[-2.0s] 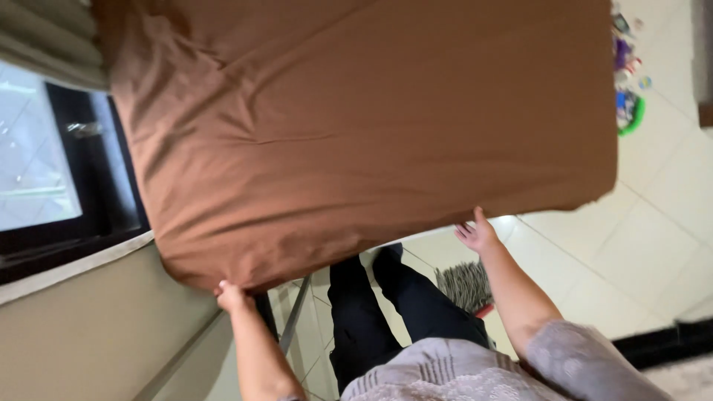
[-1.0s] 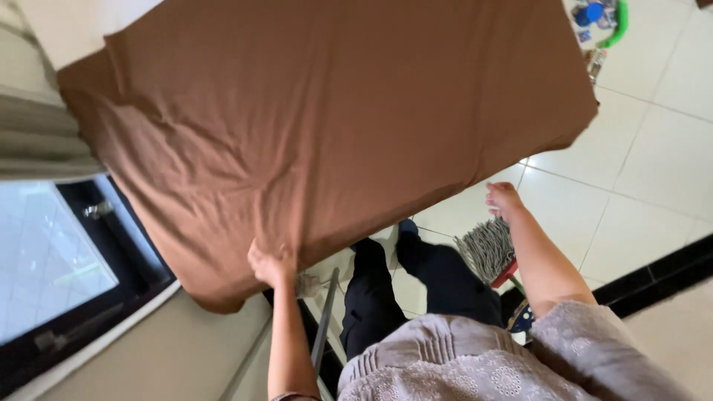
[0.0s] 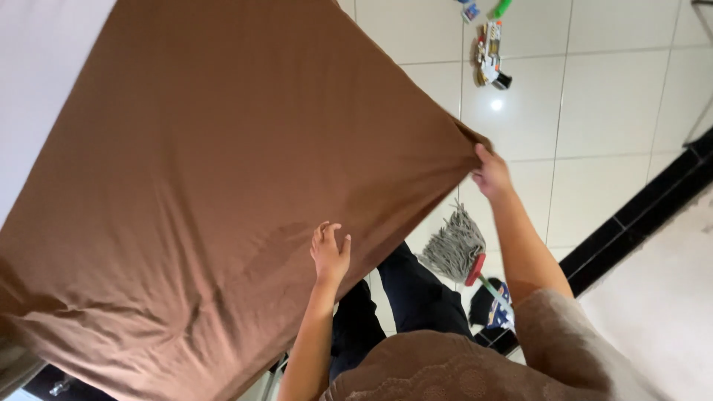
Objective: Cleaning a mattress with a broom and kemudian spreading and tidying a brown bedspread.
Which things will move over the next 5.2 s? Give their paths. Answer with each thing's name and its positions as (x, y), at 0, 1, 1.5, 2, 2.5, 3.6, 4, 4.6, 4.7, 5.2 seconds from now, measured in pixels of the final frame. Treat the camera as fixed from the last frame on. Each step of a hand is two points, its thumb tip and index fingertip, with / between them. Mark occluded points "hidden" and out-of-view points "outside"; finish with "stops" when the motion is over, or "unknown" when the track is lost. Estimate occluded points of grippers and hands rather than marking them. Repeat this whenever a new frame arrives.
brown bedspread: (223, 178) (203, 195) (202, 208) (180, 196) (160, 200) (164, 186) (151, 192) (132, 197) (124, 205) (135, 206)
left hand: (347, 237)/(337, 225) (225, 297)/(208, 296) (142, 356)/(137, 361) (81, 306)/(92, 308) (26, 279)/(32, 282) (33, 277)/(33, 275) (30, 285)/(43, 280) (99, 321)/(112, 314) (95, 325)/(104, 322) (107, 334)/(119, 337)
right hand: (482, 143)/(478, 143) (417, 136)/(422, 121) (184, 262)/(177, 244) (141, 274)/(124, 249) (151, 267)/(142, 242) (150, 266)/(141, 242) (143, 267)/(137, 241) (137, 261)/(123, 239) (137, 261)/(122, 239) (132, 258)/(108, 239)

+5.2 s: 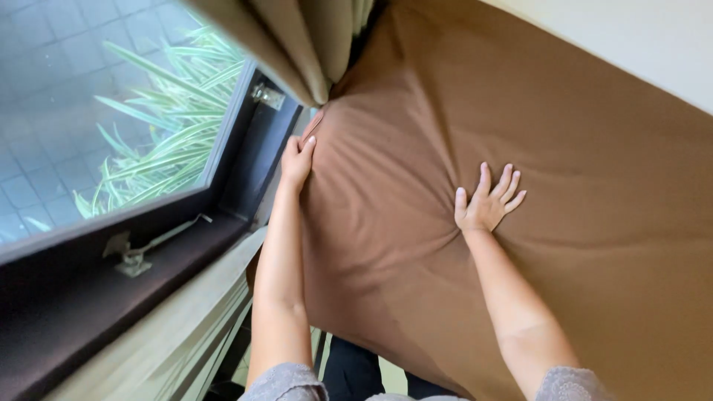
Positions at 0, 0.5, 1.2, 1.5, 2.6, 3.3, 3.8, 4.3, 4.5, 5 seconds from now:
brown bedspread: (563, 223) (530, 229) (514, 282) (520, 255) (465, 210) (513, 253) (506, 237) (507, 241) (535, 263) (535, 263)
left hand: (313, 139)/(305, 149) (279, 199)/(276, 209) (231, 212)/(228, 223) (247, 198)/(250, 202) (249, 275)/(252, 273) (267, 275)/(265, 276) (345, 278)/(349, 283) (343, 292)/(336, 286) (385, 308)/(379, 291) outside
right hand: (459, 189)/(485, 164) (455, 197)/(478, 172) (436, 259)/(453, 233) (436, 258)/(451, 233) (401, 321)/(405, 291) (467, 364)/(484, 348) (504, 358)/(494, 353) (477, 367)/(473, 366) (486, 385)/(481, 381) outside

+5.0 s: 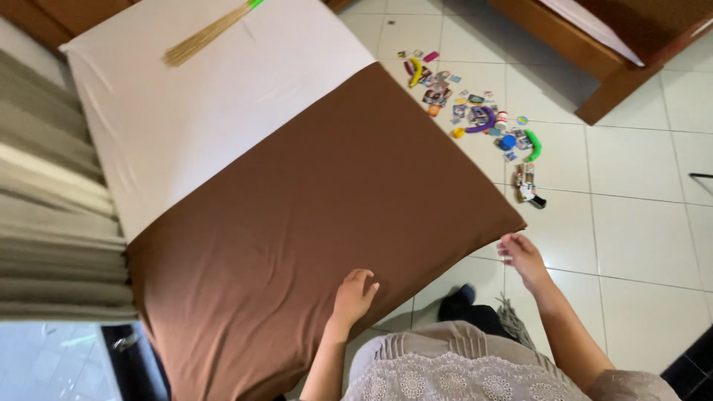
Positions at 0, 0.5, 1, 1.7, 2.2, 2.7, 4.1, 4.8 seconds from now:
stick broom with green handle: (217, 29) (217, 29) (217, 29) (217, 29) (217, 29) (226, 16) (266, 86) (251, 194)
left hand: (376, 284)/(370, 274) (530, 169)/(521, 159) (547, 108)/(536, 88) (440, 11)/outside (370, 31)/(353, 37) (354, 21)/(344, 30) (384, 134)/(379, 143) (364, 155)/(373, 201)
right hand: (507, 240)/(503, 240) (684, 151)/(676, 151) (681, 69)/(675, 60) outside outside outside (341, 82)/(347, 81) (316, 154)/(317, 152)

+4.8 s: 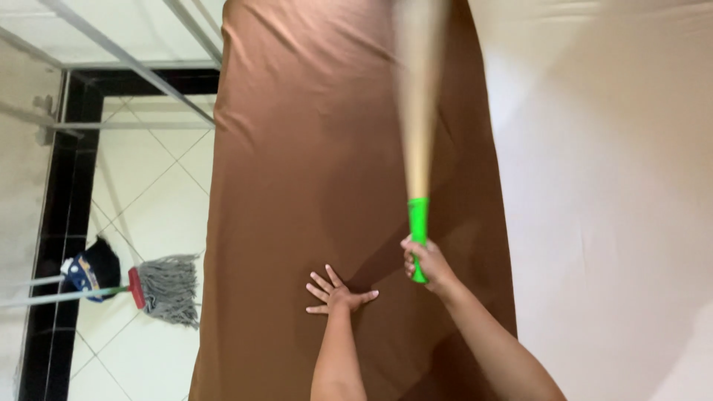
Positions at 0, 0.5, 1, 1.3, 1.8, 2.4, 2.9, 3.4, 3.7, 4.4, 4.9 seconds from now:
stick broom with green handle: (418, 139) (416, 102) (414, 123) (526, 149) (462, 186) (471, 218) (578, 279) (567, 230) (414, 306) (404, 370) (474, 230)
left hand: (379, 297)/(324, 266) (380, 296)/(326, 268) (382, 298)/(327, 270) (379, 300)/(324, 270) (374, 305)/(321, 273) (339, 381)/(312, 363) (347, 400)/outside outside outside outside outside
right hand: (411, 240)/(415, 244) (425, 181)/(427, 181) (433, 206)/(432, 200) (447, 245)/(452, 239) (428, 290)/(436, 286) (457, 312)/(463, 310) (518, 351)/(525, 353) (507, 313)/(516, 319) outside outside (480, 372)/(487, 368)

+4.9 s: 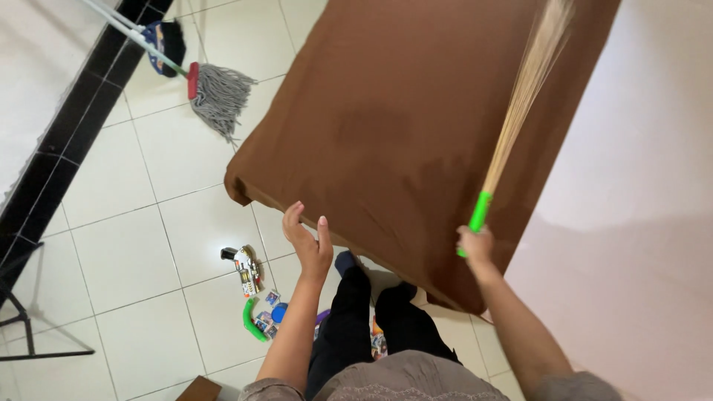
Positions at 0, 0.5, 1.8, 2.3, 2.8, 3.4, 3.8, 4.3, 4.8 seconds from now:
stick broom with green handle: (513, 128) (416, 139) (376, 55) (400, 19) (345, 90) (325, 165) (363, 108) (362, 177) (410, 254)
left hand: (321, 219)/(300, 205) (295, 191)/(275, 179) (327, 159)/(275, 161) (322, 157)/(272, 160) (316, 156)/(271, 156) (269, 221)/(266, 220) (238, 197)/(242, 196) (300, 216)/(304, 216) (353, 273)/(359, 271)
right hand: (458, 233)/(465, 232) (467, 228)/(470, 217) (459, 85)/(454, 73) (469, 25)/(453, 17) (406, 108)/(399, 88) (383, 226)/(383, 212) (390, 206)/(395, 195) (445, 265)/(446, 250) (501, 309)/(500, 301)

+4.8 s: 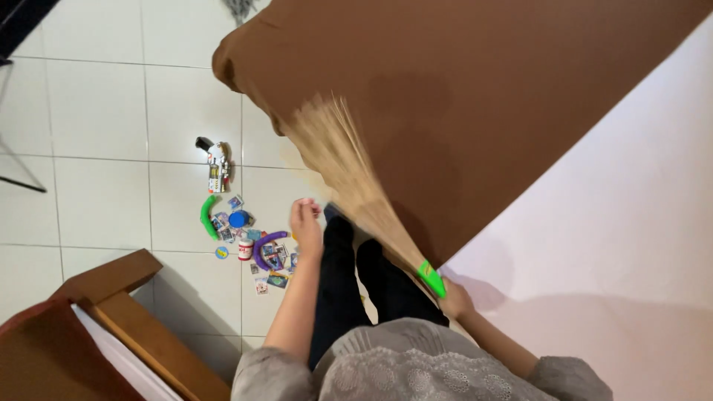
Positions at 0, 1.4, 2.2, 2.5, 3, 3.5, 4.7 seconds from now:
stick broom with green handle: (373, 206) (355, 146) (397, 243) (401, 223) (492, 124) (374, 298) (377, 215)
left hand: (304, 199)/(311, 200) (298, 298)/(304, 296) (341, 315)/(347, 313) (346, 310)/(351, 307) (347, 284)/(353, 283) (377, 256)/(382, 256) (340, 373)/(345, 369)
right hand: (437, 287)/(439, 279) (415, 239)/(417, 224) (450, 317)/(449, 307) (465, 321)/(464, 308) (495, 240)/(501, 235) (451, 303)/(443, 291) (419, 295)/(421, 276)

